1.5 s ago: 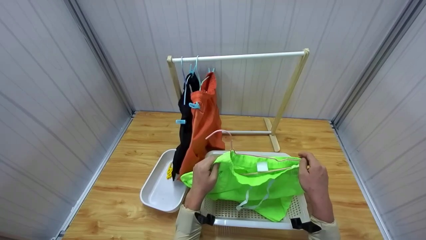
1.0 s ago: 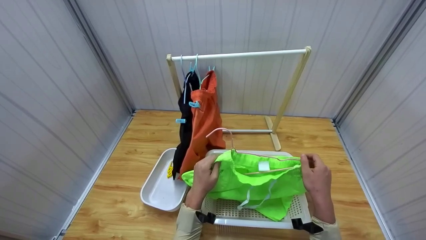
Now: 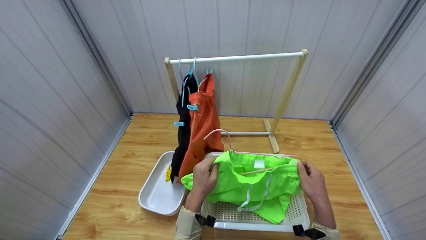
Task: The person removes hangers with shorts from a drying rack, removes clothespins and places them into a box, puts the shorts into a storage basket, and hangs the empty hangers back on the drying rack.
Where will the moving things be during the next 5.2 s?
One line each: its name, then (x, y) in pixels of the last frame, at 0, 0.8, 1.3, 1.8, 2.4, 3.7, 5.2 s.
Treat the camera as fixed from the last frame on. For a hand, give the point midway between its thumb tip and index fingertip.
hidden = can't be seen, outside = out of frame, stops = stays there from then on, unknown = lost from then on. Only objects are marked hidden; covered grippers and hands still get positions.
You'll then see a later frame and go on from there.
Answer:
neon green shorts: (248, 185) (244, 186) (248, 187) (253, 189) (248, 191) stops
pink wire hanger: (238, 159) (246, 158) (261, 161) (271, 164) (272, 165) (276, 163) (270, 145)
left hand: (217, 160) (224, 160) (239, 161) (244, 164) (225, 161) (213, 176) (199, 171)
right hand: (295, 162) (299, 161) (300, 162) (312, 167) (316, 169) (321, 171) (320, 170)

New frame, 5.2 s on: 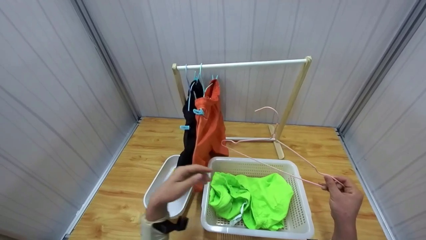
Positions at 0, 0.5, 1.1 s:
pink wire hanger: (274, 151) (275, 141) (273, 121)
left hand: (203, 173) (155, 116) (175, 83)
right hand: (324, 176) (327, 168) (316, 149)

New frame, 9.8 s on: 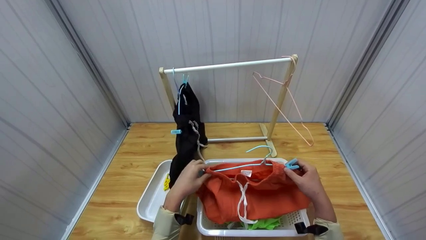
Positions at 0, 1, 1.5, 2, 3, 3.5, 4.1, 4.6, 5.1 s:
light blue wire hanger: (260, 163) (257, 173) (257, 171) stops
blue clothespin: (201, 173) (203, 184) (202, 185) (202, 187) (202, 183) (194, 183) (173, 189) (167, 196) (165, 212)
left hand: (209, 171) (210, 185) (199, 182) (198, 186) (196, 183) (187, 184) (167, 190) (160, 184) (162, 188)
right hand: (283, 168) (279, 175) (279, 175) (278, 175) (278, 174) stops

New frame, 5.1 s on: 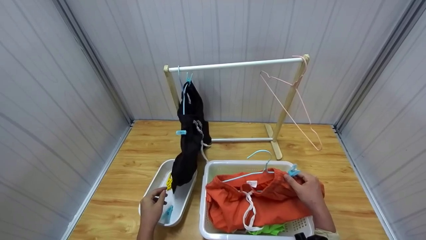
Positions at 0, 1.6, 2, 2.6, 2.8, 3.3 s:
orange shorts: (259, 201) (263, 203) (265, 203) (269, 199) (272, 195) (278, 190)
light blue wire hanger: (263, 172) (261, 176) (260, 175) (252, 173) (244, 169) (243, 168)
blue clothespin: (293, 171) (293, 175) (292, 173) (285, 166) (276, 159) (273, 149)
left hand: (164, 188) (215, 189) (216, 192) (217, 195) (219, 193) (227, 190)
right hand: (284, 175) (306, 179) (317, 181) (322, 171) (323, 165) (330, 144)

